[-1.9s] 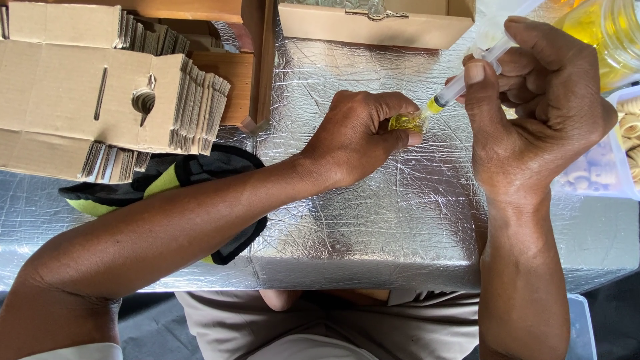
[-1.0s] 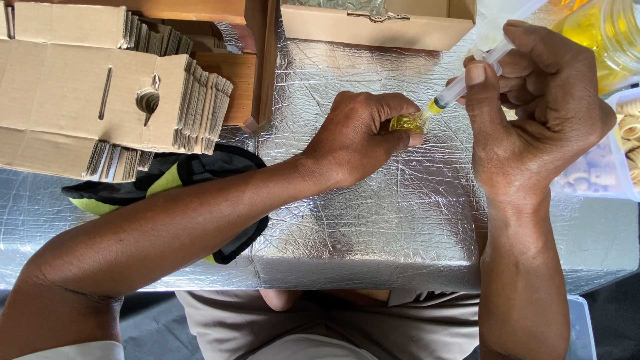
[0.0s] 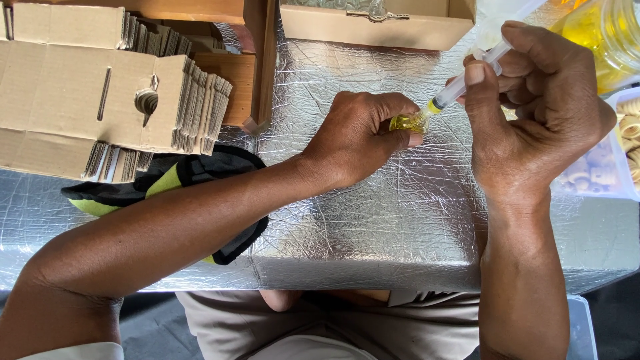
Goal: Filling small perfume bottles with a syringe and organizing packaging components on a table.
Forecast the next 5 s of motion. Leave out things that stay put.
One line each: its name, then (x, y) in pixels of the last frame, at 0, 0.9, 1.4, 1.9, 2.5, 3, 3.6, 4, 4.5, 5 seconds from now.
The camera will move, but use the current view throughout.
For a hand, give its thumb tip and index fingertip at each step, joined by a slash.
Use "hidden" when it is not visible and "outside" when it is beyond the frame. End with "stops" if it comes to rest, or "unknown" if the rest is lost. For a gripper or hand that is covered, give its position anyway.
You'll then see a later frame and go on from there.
small glass perfume bottle with yellow liquid: (407, 124) (406, 123) (407, 123) (408, 123) (407, 123) (407, 123) (407, 123) (407, 124) (408, 124) (386, 88)
clear plastic syringe: (463, 82) (462, 82) (460, 83) (460, 83) (461, 83) (459, 82) (459, 84) (459, 83) (460, 83) (501, 68)
left hand: (423, 138)/(418, 127) (422, 138)/(418, 125) (423, 138)/(418, 130) (423, 137)/(420, 126) (422, 138)/(420, 127) (421, 137)/(419, 129) (422, 137)/(421, 128) (422, 138)/(421, 127) (423, 138)/(424, 124) (395, 103)/(400, 85)
right hand: (475, 57)/(513, 36) (474, 57)/(509, 38) (475, 60)/(510, 38) (474, 60)/(509, 40) (473, 60)/(505, 41) (473, 61)/(503, 42) (474, 61)/(503, 43) (477, 62)/(502, 44) (474, 66)/(506, 43) (529, 50)/(565, 29)

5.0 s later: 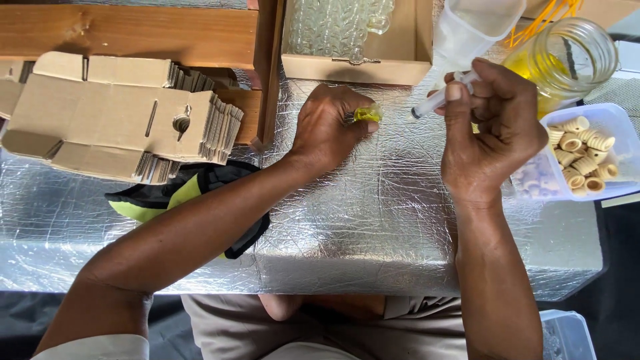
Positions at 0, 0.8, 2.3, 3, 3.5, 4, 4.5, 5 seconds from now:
small glass perfume bottle with yellow liquid: (367, 114) (355, 108) (355, 114) stops
clear plastic syringe: (440, 96) (438, 94) (401, 132) (389, 155) (514, 87) outside (633, 19) (607, 36)
green and dark gray cloth: (192, 195) (192, 195) (318, 193) (353, 208) (291, 246) (191, 198) (179, 207) (187, 225)
left hand: (376, 126)/(378, 111) (364, 122)/(361, 103) (307, 187)/(315, 184) (342, 190)/(356, 202) (299, 258)/(291, 245) (226, 224)/(233, 202) (247, 245)/(260, 197) (593, 38)/(589, 7)
right hand: (457, 83)/(479, 68) (453, 78)/(471, 64) (408, 114)/(421, 95) (395, 148)/(399, 120) (554, 66)/(585, 63) outside outside (629, 9)/outside

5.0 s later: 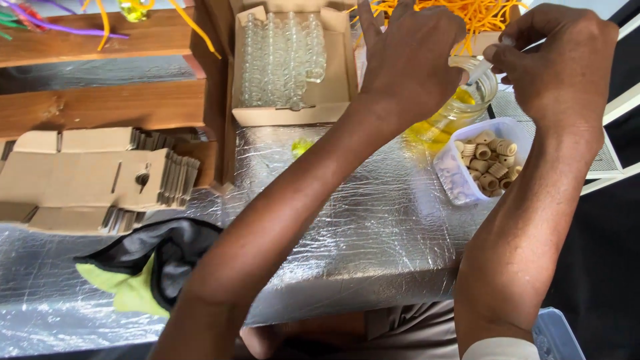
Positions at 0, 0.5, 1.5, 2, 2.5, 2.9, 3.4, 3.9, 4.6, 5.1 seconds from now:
clear plastic syringe: (480, 69) (475, 67) (472, 77) (471, 81) (472, 83) (473, 81) (476, 81) (486, 78) (485, 77) (471, 86)
left hand: (462, 74)/(451, 53) (461, 81)/(452, 82) (476, 87)/(460, 87) (464, 92)/(459, 87) (463, 94)/(460, 86) (467, 94)/(461, 86) (467, 91)/(462, 83) (482, 97)/(460, 94) (480, 100)/(462, 91) (450, 92)/(458, 84)
right hand: (490, 49)/(502, 51) (471, 67)/(483, 65) (474, 76)/(481, 76) (474, 77)/(480, 79) (478, 75)/(486, 73) (483, 71)/(489, 67) (487, 66)/(492, 68) (503, 61)/(506, 66) (498, 55)/(502, 63) (477, 75)/(486, 82)

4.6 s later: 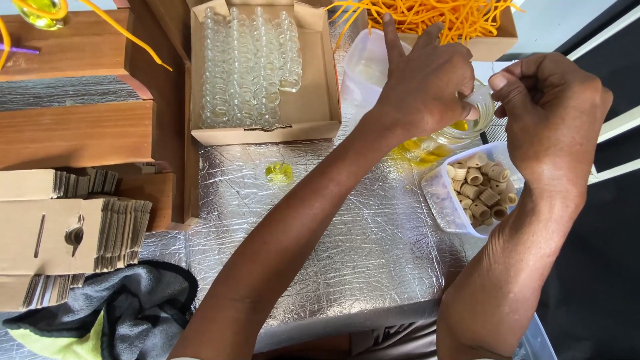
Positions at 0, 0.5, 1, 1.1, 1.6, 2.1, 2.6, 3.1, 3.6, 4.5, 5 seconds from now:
clear plastic syringe: (482, 96) (466, 104) (469, 105) (470, 105) (480, 98) (490, 94) (490, 96) (471, 101) (470, 104) (500, 87) (504, 76)
left hand: (475, 119)/(457, 109) (442, 108)/(451, 100) (445, 106)/(454, 99) (445, 108)/(454, 98) (475, 117)/(454, 102) (466, 89)/(468, 79) (483, 124)/(467, 111) (460, 118)/(451, 104) (448, 110)/(450, 98) (482, 107)/(468, 88) (474, 93)/(470, 105)
right hand: (497, 71)/(502, 82) (473, 91)/(482, 100) (479, 88)/(489, 94) (483, 86)/(490, 92) (501, 74)/(505, 84) (521, 65)/(523, 82) (506, 70)/(511, 83) (483, 85)/(492, 98) (490, 84)/(494, 97) (532, 62)/(528, 79) (510, 66)/(546, 37)

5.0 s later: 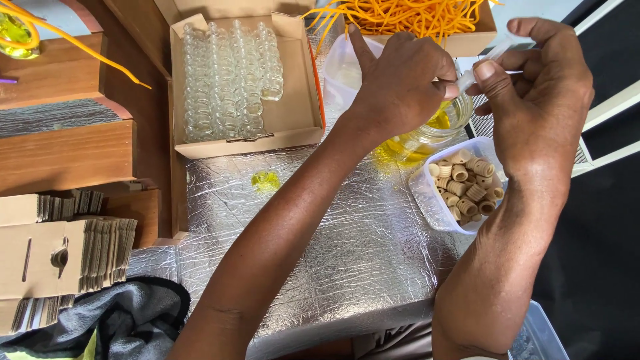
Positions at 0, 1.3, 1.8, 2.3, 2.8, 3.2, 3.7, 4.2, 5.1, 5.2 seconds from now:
clear plastic syringe: (478, 72) (478, 64) (478, 63) (478, 63) (486, 61) (498, 58) (492, 54) (377, 186) (290, 143) (283, 136)
green and dark gray cloth: (110, 325) (110, 325) (110, 325) (110, 325) (110, 325) (110, 325) (110, 325) (91, 340) outside outside
left hand: (452, 91)/(449, 102) (463, 78)/(431, 92) (462, 77)/(431, 92) (463, 77)/(434, 94) (460, 100)/(455, 91) (472, 109)/(451, 79) (399, 248)/(375, 171) (155, 329)/(133, 314) (185, 336)/(161, 311) (223, 313)/(222, 278)
right hand: (483, 62)/(513, 31) (464, 62)/(501, 19) (467, 59)/(503, 21) (469, 57)/(505, 22) (489, 49)/(527, 13) (509, 40)/(556, 2) (497, 76)/(500, 30) (396, 181)/(430, 141) (287, 139)/(300, 102) (283, 131)/(290, 92)

